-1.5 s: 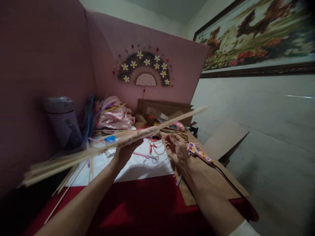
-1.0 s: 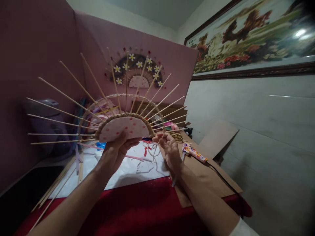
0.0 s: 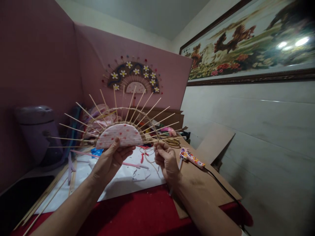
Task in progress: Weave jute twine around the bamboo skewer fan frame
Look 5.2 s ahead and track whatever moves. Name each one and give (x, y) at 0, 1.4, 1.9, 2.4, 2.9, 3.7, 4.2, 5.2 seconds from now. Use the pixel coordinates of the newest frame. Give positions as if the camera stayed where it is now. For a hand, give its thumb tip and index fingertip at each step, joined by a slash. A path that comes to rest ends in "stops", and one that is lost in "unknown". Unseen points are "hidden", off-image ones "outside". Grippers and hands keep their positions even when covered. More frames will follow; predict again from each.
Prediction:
bamboo skewer fan frame: (120, 127) (117, 127) (117, 127) (94, 127) (94, 124) (105, 129) (102, 128) (90, 129)
jute twine strand: (155, 151) (153, 153) (150, 153) (140, 153) (138, 162) (143, 159) (147, 156) (156, 154)
left hand: (121, 138)/(126, 140) (122, 139)/(124, 141) (122, 139)/(125, 141) (126, 140)/(131, 138) (127, 140)/(129, 140) (130, 145)/(138, 147) (128, 143)/(133, 145) (120, 139)/(124, 137)
right hand: (157, 146)/(157, 147) (154, 148)/(155, 150) (155, 147)/(150, 154) (143, 153)/(136, 164) (139, 165)/(139, 172) (145, 160)/(143, 160) (149, 157)/(148, 158) (163, 150)/(164, 152)

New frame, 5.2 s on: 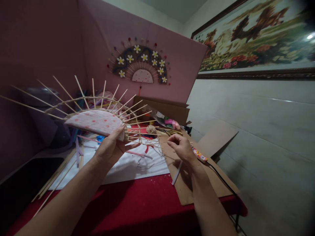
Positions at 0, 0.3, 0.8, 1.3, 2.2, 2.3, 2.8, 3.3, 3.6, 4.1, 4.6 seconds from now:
bamboo skewer fan frame: (97, 115) (99, 114) (102, 115) (116, 119) (119, 121) (119, 120) (118, 121) (118, 120) (120, 120) (119, 120) (117, 119)
jute twine strand: (160, 145) (159, 145) (158, 143) (152, 147) (152, 146) (151, 146) (152, 146) (151, 147) (152, 146) (154, 143) (162, 139)
left hand: (127, 127)/(131, 126) (128, 128)/(131, 128) (129, 130)/(133, 130) (139, 137)/(146, 139) (140, 139)/(147, 143) (140, 139)/(146, 142) (140, 139)/(145, 141) (142, 140)/(147, 143) (141, 142)/(147, 143) (143, 142)/(148, 145) (140, 141)/(145, 143)
right hand: (167, 142)/(168, 143) (166, 142)/(166, 145) (165, 139)/(165, 142) (157, 144)/(159, 145) (163, 139)/(164, 142) (163, 138)/(164, 142) (163, 138)/(164, 141) (162, 140)/(163, 143) (163, 139)/(164, 143) (164, 138)/(164, 141) (168, 137)/(167, 138)

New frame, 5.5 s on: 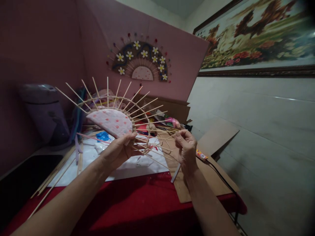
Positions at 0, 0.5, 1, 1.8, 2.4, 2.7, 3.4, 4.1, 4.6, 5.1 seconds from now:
bamboo skewer fan frame: (111, 114) (97, 106) (103, 107) (107, 107) (120, 114) (120, 114) (119, 115) (119, 117) stops
jute twine strand: (167, 136) (166, 140) (165, 140) (167, 140) (155, 140) (153, 143) (154, 140) (150, 148) stops
left hand: (138, 135)/(145, 136) (133, 131)/(142, 131) (135, 134)/(145, 136) (136, 135)/(145, 137) (143, 144)/(151, 148) (143, 144)/(151, 147) (141, 142)/(147, 148) stops
right hand: (176, 132)/(178, 137) (176, 132)/(176, 136) (174, 130)/(174, 134) (175, 131)/(175, 135) (168, 135)/(168, 138) (165, 139)/(165, 143) (166, 138)/(166, 142) (153, 152)/(151, 152) stops

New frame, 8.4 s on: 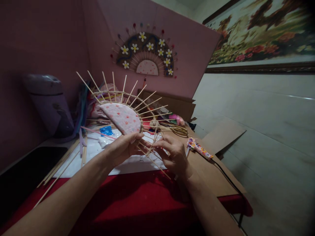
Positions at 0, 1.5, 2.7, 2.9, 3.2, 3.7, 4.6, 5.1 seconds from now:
bamboo skewer fan frame: (123, 111) (123, 111) (116, 104) (115, 104) (118, 106) (122, 107) stops
jute twine strand: (153, 145) (160, 139) (153, 146) stops
floral hot glue gun: (198, 147) (198, 147) (195, 145) (199, 143) (218, 131) (175, 148) stops
left hand: (144, 137)/(149, 143) (144, 136)/(147, 141) (141, 133)/(145, 135) (141, 133)/(145, 136) (142, 134)/(146, 138) (144, 136)/(148, 142) stops
right hand: (156, 149)/(151, 147) (165, 140)/(165, 141) (194, 148)/(193, 140) (197, 145)/(197, 144) (209, 139)/(205, 141) (168, 157)/(177, 171) (168, 156)/(174, 168) (169, 154)/(173, 165)

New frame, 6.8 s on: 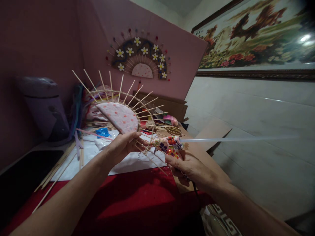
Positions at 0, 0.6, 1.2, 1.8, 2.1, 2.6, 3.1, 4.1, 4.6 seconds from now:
bamboo skewer fan frame: (120, 110) (120, 110) (120, 111) (120, 111) (119, 111) (119, 111) (125, 113) (130, 117) (131, 118)
floral hot glue gun: (171, 146) (171, 145) (171, 145) (174, 144) (197, 130) (190, 147) stops
left hand: (142, 135)/(145, 140) (142, 135)/(146, 140) (141, 135)/(146, 141) (141, 135)/(146, 141) (141, 135)/(145, 139) (141, 135)/(143, 138) (143, 137)/(147, 143) (145, 141)/(147, 147) (144, 141)/(147, 147)
right hand: (164, 155)/(172, 166) (165, 155)/(173, 165) (166, 154)/(173, 165) (168, 154)/(175, 166) (189, 138)/(193, 148) (193, 149)/(190, 145) (159, 146)/(158, 148) (153, 149)/(156, 151) (153, 153)/(154, 153)

